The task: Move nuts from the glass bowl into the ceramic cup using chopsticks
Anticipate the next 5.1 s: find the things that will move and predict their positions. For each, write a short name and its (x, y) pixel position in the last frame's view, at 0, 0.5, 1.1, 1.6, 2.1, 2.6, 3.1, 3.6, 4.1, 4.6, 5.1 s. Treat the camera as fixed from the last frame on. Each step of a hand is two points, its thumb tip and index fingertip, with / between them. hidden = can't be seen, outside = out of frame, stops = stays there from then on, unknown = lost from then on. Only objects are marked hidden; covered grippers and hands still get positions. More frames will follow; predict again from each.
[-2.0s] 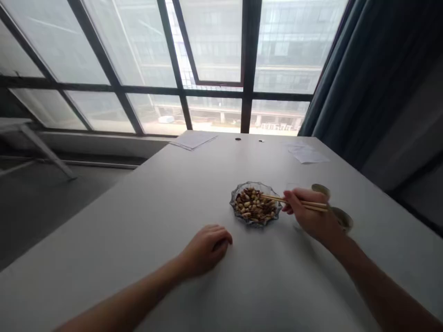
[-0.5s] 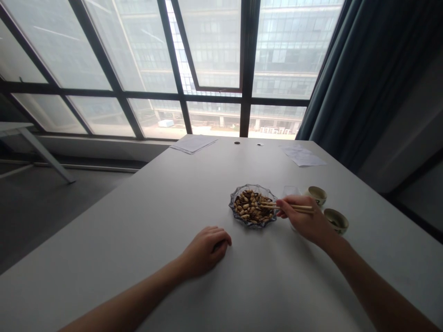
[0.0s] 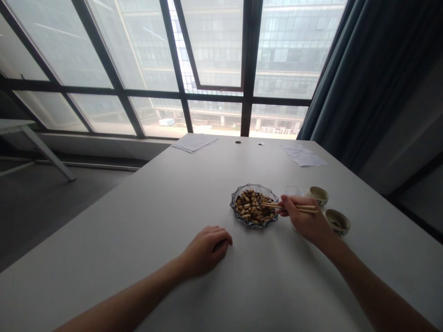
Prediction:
pair of wooden chopsticks: (289, 207) (378, 213) (414, 264) (425, 269) (297, 206) (291, 196) (292, 198) (284, 201) (285, 202) (289, 198) (293, 198)
small dark nut: hidden (298, 184) (338, 214) hidden hidden hidden hidden hidden hidden hidden hidden
right hand: (278, 197)/(277, 209) (362, 194)/(350, 198) (414, 250)/(397, 250) (430, 254)/(407, 249) (281, 196)/(287, 214) (278, 188)/(277, 198) (281, 192)/(281, 203) (272, 197)/(275, 209) (274, 196)/(273, 208) (279, 186)/(278, 200) (277, 191)/(280, 199)

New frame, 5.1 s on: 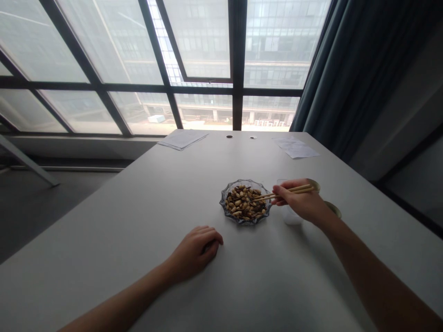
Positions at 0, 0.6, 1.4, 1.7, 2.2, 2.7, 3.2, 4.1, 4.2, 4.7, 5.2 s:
pair of wooden chopsticks: (284, 193) (284, 191) (281, 192) (282, 192) (280, 192) (280, 193) (281, 196) (372, 199) (409, 217) (409, 252) (405, 250)
small dark nut: hidden hidden hidden hidden hidden hidden hidden (289, 177) (315, 182) (333, 210) hidden
right hand: (268, 187)/(272, 195) (270, 182)/(274, 190) (269, 184)/(271, 191) (269, 182)/(272, 191) (268, 184)/(268, 192) (269, 185)/(269, 196) (267, 190)/(269, 203) (377, 175)/(355, 188) (416, 194)/(392, 205) (414, 237)/(395, 241) (425, 242)/(400, 243)

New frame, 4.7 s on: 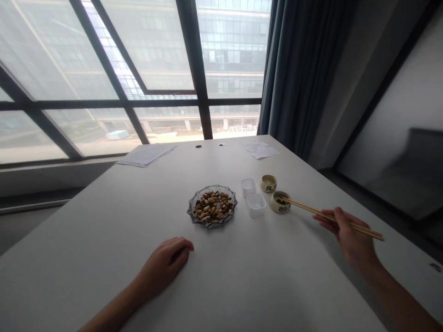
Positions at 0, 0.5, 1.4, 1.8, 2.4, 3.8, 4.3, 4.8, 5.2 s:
pair of wooden chopsticks: (331, 218) (328, 217) (252, 202) (244, 197) (243, 199) (241, 210) (252, 202) (332, 210) (339, 217)
small dark nut: hidden hidden hidden hidden hidden hidden (213, 193) (285, 191) (286, 193)
right hand: (331, 206)/(324, 212) (335, 208)/(327, 213) (241, 195)/(241, 204) (233, 190)/(238, 200) (230, 194)/(235, 203) (231, 214)/(234, 221) (244, 203)/(244, 207) (346, 205)/(340, 212) (344, 207)/(337, 213)

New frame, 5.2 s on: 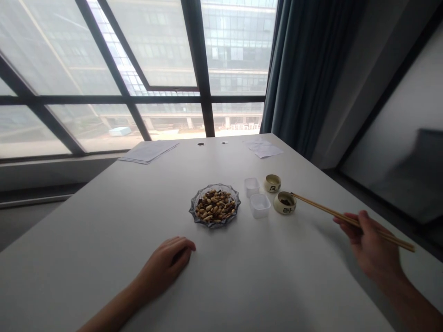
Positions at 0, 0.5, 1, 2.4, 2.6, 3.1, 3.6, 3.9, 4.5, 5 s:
pair of wooden chopsticks: (348, 220) (345, 221) (258, 202) (275, 198) (317, 198) (348, 227) (344, 227) (356, 230) (316, 220) (248, 195)
small dark nut: hidden hidden hidden (227, 183) (262, 175) (291, 198) hidden hidden hidden hidden
right hand: (354, 210)/(346, 216) (355, 211)/(342, 216) (247, 195)/(247, 204) (263, 185)/(259, 192) (319, 187)/(310, 190) (346, 213)/(338, 218) (344, 215)/(337, 219) (352, 215)/(346, 220) (312, 208)/(305, 210) (236, 191)/(240, 203)

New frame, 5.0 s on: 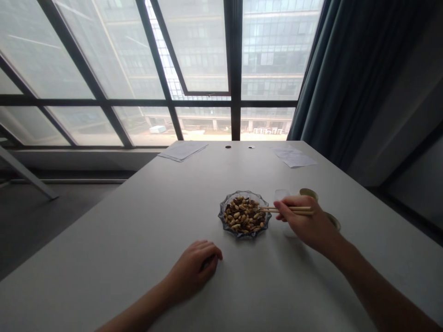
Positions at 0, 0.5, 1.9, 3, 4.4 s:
pair of wooden chopsticks: (286, 210) (281, 216) (439, 280) (438, 278) (289, 213)
right hand: (273, 203)/(275, 217) (268, 210)/(269, 223) (430, 253)/(406, 253) (440, 258)/(417, 261) (277, 207)/(275, 214)

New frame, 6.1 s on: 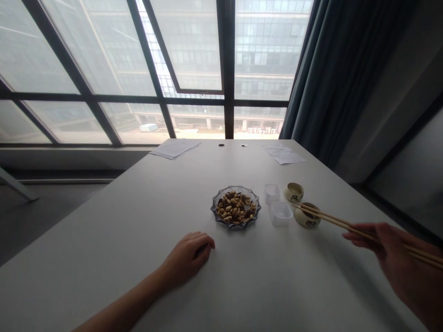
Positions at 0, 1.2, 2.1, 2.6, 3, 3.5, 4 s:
pair of wooden chopsticks: (363, 234) (283, 208) (298, 210) (363, 219) (371, 252) (359, 243) (279, 211)
small brown nut: hidden hidden (251, 203) (298, 195) (313, 209) hidden hidden
right hand: (371, 225)/(358, 226) (274, 200)/(273, 208) (298, 199)/(295, 205) (364, 207)/(355, 213) (360, 255)/(353, 248) (352, 234)/(342, 233) (265, 206)/(269, 222)

